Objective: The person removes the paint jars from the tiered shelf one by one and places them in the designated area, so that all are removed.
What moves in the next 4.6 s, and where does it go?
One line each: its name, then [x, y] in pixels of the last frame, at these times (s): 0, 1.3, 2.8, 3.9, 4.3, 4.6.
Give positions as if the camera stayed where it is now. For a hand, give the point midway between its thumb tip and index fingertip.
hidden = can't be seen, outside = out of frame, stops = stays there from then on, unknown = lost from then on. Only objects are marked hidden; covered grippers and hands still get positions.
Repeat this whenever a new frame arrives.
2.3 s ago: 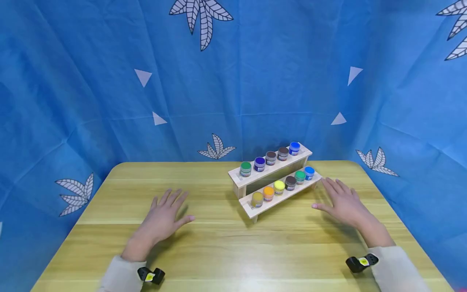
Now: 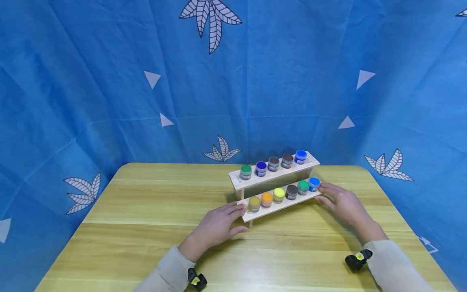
two-tier wooden shelf: [277, 184] [259, 190] [254, 194] stops
green paint jar: [246, 172] [225, 170] [219, 172] stops
purple paint jar: [261, 169] [241, 170] [235, 172] stops
dark brown paint jar: [274, 164] [256, 169] [251, 172] stops
dark brown paint jar: [287, 161] [272, 169] [267, 173] stops
dark blue paint jar: [301, 157] [289, 168] [284, 173] stops
ochre paint jar: [254, 204] [225, 202] [217, 205] stops
orange paint jar: [266, 200] [238, 201] [230, 205] stops
yellow paint jar: [279, 195] [252, 200] [245, 204] stops
dark brown paint jar: [292, 192] [268, 201] [260, 206] stops
green paint jar: [303, 187] [281, 200] [276, 205] stops
light blue paint jar: [314, 184] [295, 200] [289, 206] stops
left hand: [248, 218] [217, 209] [210, 212] [219, 171] stops
right hand: [317, 192] [300, 211] [295, 213] stops

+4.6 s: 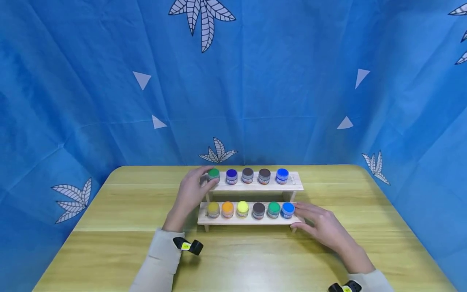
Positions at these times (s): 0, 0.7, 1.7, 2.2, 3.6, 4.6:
green paint jar: [214, 175] [195, 173] [185, 191] [184, 194] hidden [184, 194]
left hand: [218, 173] [199, 170] [189, 188] [189, 190] [216, 178] [235, 174]

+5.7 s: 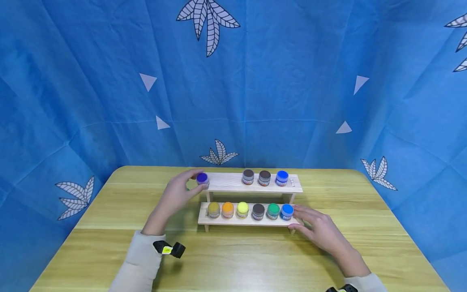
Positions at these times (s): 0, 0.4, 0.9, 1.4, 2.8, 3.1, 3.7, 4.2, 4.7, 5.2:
purple paint jar: [202, 180] [188, 181] [178, 185] [171, 187] [175, 195] stops
left hand: [208, 178] [193, 179] [183, 183] [175, 185] [179, 192] [178, 190] [184, 180] [207, 176] [232, 173] [247, 175]

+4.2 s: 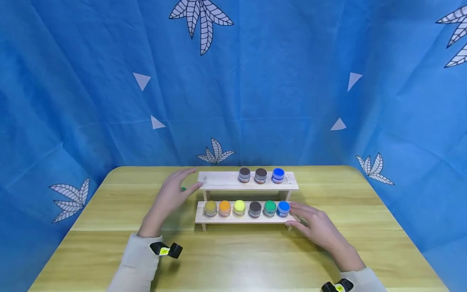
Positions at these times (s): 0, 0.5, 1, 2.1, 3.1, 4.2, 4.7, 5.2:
dark brown paint jar: [244, 175] [244, 175] [244, 175] [239, 176] [203, 182] [160, 186] [153, 191] [158, 194]
left hand: [203, 175] [228, 172] [243, 173] [245, 174] [208, 180] [165, 183] [158, 187] [162, 191]

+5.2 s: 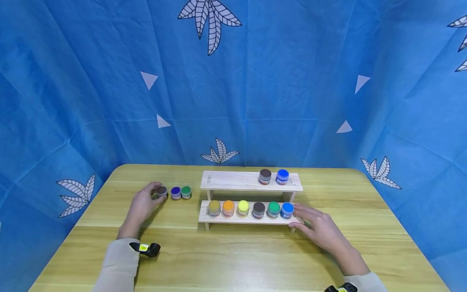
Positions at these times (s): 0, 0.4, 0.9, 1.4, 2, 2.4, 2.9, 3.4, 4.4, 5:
left hand: [166, 189] [169, 191] [170, 191] [167, 187] [183, 180] [205, 180] [236, 179] [254, 177] [269, 175] [269, 175]

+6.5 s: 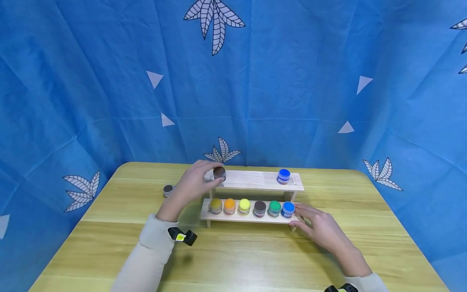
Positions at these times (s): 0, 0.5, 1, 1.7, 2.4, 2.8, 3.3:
dark brown paint jar: [220, 174] [193, 176] [172, 178] [155, 184] [156, 189] stops
left hand: [225, 172] [200, 174] [178, 176] [160, 181] [162, 186] stops

